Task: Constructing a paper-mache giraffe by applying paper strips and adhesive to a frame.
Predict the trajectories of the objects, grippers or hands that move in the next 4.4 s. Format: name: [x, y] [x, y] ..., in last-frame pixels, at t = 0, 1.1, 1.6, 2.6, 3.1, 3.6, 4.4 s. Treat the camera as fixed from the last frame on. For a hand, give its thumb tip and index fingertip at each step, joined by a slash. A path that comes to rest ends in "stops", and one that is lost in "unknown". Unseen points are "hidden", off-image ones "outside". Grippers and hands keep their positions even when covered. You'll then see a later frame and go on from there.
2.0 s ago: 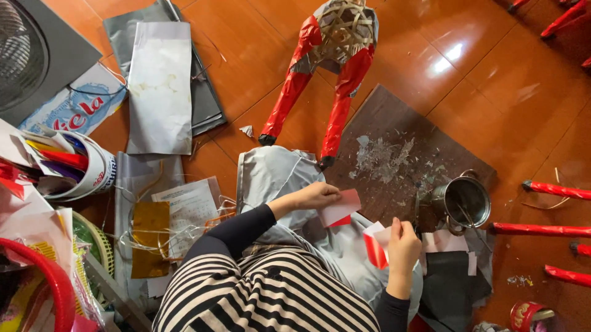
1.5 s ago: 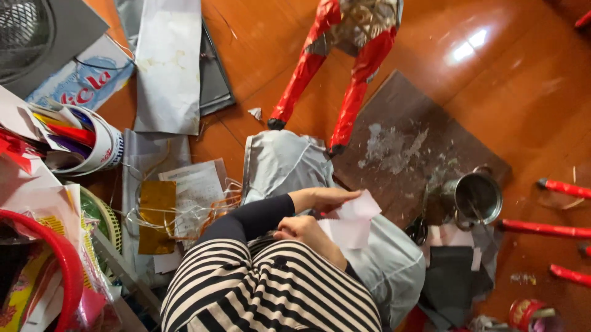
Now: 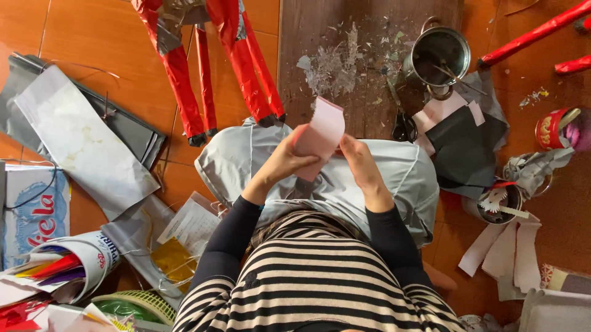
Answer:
red and white paper strip: [320, 136] [336, 101] [314, 95] [324, 92] [325, 91] [327, 92] [322, 106]
red and white paper strip: [319, 143] [331, 118] [316, 98] [324, 96] [324, 89] [327, 86] [325, 100]
wooden glue stick: [451, 76] [451, 76] [451, 70] [427, 76] [338, 95] [339, 52] [333, 157]
left hand: [318, 158]/[315, 126] [313, 143]/[313, 135] [306, 134]/[304, 130] [313, 133]/[310, 132] [313, 141]/[314, 136] [313, 145]/[316, 139] [314, 129]/[321, 126]
right hand: [343, 140]/[329, 140] [358, 68]/[357, 64] [450, 90]/[457, 78] [427, 96]/[419, 97] [363, 113]/[357, 103] [353, 81]/[349, 69] [351, 180]/[347, 171]

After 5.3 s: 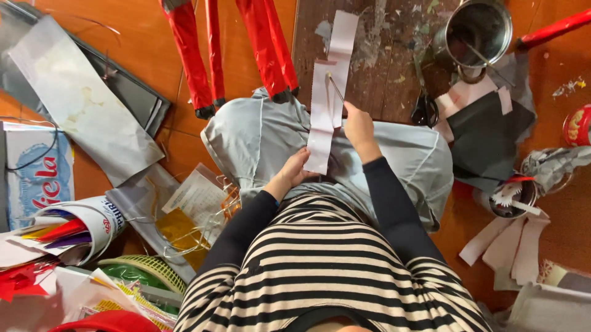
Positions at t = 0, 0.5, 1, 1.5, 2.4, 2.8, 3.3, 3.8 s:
bamboo animal frame with red legs: [229, 37] [229, 37] [229, 37] [229, 37] [229, 37] [229, 37] [208, 23] [225, 17]
red and white paper strip: [322, 118] [323, 114] [333, 101] [389, 87] [305, 47] [301, 42] [256, 33] [243, 50]
wooden glue stick: [337, 90] [350, 93] [469, 43] stops
left hand: [309, 150]/[318, 146] [312, 148]/[320, 145] [330, 125]/[332, 113] [311, 107]/[326, 102] [256, 83]/[296, 87] [235, 47]/[254, 28] [247, 45]/[261, 39] [237, 50]/[248, 29]
right hand: [348, 115]/[342, 101] [364, 111]/[362, 101] [473, 63]/[451, 68] [408, 116]/[412, 99] [306, 48]/[300, 40] [320, 51]/[311, 41] [247, 34]/[259, 36] [253, 71]/[242, 47]

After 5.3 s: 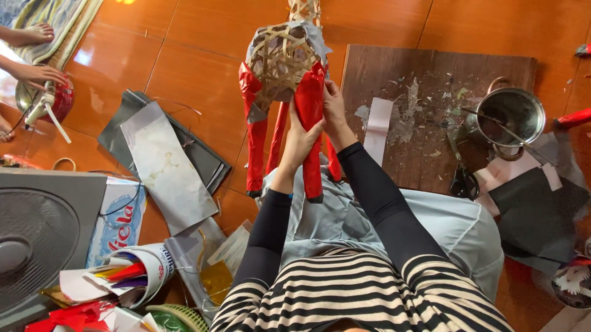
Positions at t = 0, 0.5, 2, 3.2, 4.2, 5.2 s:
bamboo animal frame with red legs: [282, 90] [282, 90] [221, 113] stops
red and white paper strip: [310, 94] [309, 95] [264, 100] stops
red and white paper strip: [377, 131] [377, 131] [353, 149] [332, 162] [331, 163] [329, 158]
wooden glue stick: [489, 120] [489, 120] [489, 120] [466, 116] [467, 112] [444, 118]
left hand: [324, 120]/[289, 94] [323, 122]/[289, 97] [329, 176]/[333, 179] [333, 192]/[334, 183] [332, 190]/[334, 182] [334, 187]/[337, 176]
right hand: [322, 81]/[318, 79] [327, 70]/[321, 75] [352, 176]/[355, 170] [478, 138]/[486, 130] [495, 139]/[505, 133] [444, 150]/[443, 145]

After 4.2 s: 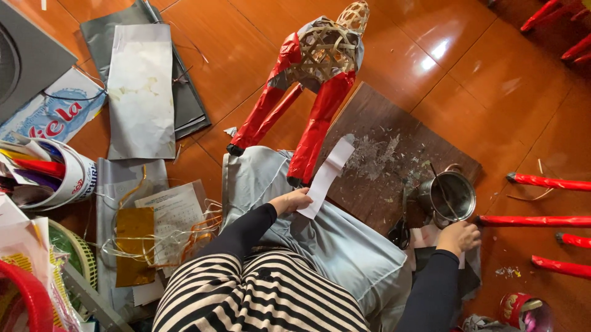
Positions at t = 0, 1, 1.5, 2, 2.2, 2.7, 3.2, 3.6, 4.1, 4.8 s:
red and white paper strip: [327, 176] [326, 171] [333, 180] [329, 182] [328, 181] [335, 185] [345, 182] [341, 186] [338, 191] [342, 192]
wooden glue stick: [444, 193] [429, 189] [369, 186] [350, 169] [326, 215] [358, 207] [343, 220] [368, 217] [363, 182] [454, 188]
left hand: [315, 200]/[318, 194] [318, 198]/[324, 190] [320, 206]/[324, 199] [313, 212]/[320, 205] [315, 212]/[322, 207] [331, 194]/[335, 192] [338, 177]/[347, 179] [329, 192]/[339, 195] [321, 208]/[328, 209] [328, 206]/[333, 208]
right hand: [458, 224]/[465, 223] [419, 213]/[419, 209] [384, 210]/[379, 204] [352, 191]/[351, 179] [334, 227]/[332, 219] [359, 242]/[361, 229] [347, 249]/[351, 240] [373, 246]/[375, 237] [366, 199]/[366, 189] [478, 295]/[476, 243]

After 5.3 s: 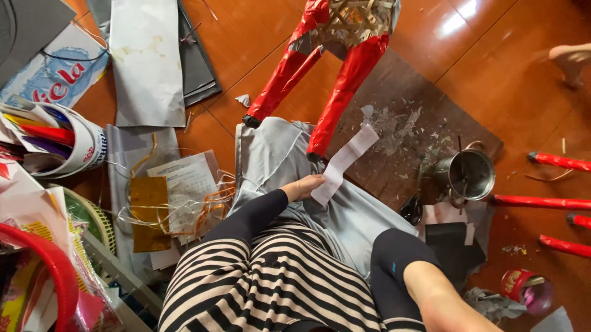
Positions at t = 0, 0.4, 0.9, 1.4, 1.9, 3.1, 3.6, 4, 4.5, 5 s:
bamboo animal frame with red legs: [334, 51] [334, 51] [334, 51] [334, 51] [334, 51] [334, 51] [334, 51] [334, 51] [334, 51] [378, 63]
red and white paper strip: [344, 163] [346, 163] [354, 159] [402, 157] [296, 123] [424, 81] [426, 87] [429, 90] [454, 71] [382, 46]
left hand: [328, 179]/[335, 179] [329, 178]/[335, 179] [350, 170]/[356, 175] [384, 157]/[397, 139] [244, 93]/[264, 87] [311, 47]/[311, 48] [350, 74]/[351, 67] [356, 76]/[369, 63] [355, 83]/[371, 62] [344, 23]/[344, 22]

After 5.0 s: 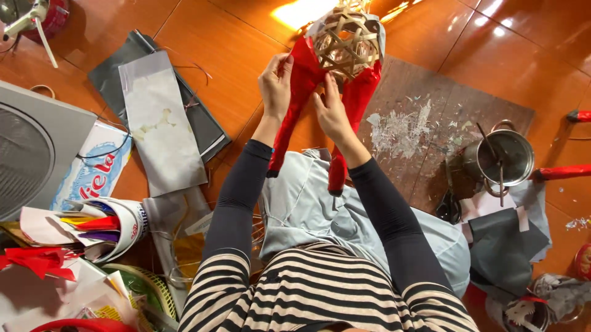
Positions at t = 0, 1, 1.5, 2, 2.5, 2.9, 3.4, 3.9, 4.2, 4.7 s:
bamboo animal frame with red legs: [337, 76] [329, 70] [334, 66] [332, 74] [330, 80] [312, 80] [316, 83] [312, 111] [308, 110] [325, 103]
red and white paper strip: [304, 72] [308, 81] [319, 82] [323, 86] [307, 76] [307, 76] [307, 76] hidden hidden hidden
left hand: [291, 57]/[292, 56] [290, 50]/[295, 54] [277, 55]/[284, 45] [292, 61]/[302, 47] [283, 108]/[287, 100] [292, 142]/[281, 120] [298, 142]/[285, 116] [263, 145]/[273, 136] [280, 147]/[271, 130] [291, 154]/[282, 137]
right hand: [316, 92]/[327, 74] [316, 74]/[308, 76] [316, 73]/[315, 87] [313, 76]/[307, 79] [348, 130]/[357, 114] [324, 153]/[349, 120] [322, 156]/[335, 123] [350, 157]/[351, 141] [331, 159]/[348, 137] [334, 165]/[356, 144]

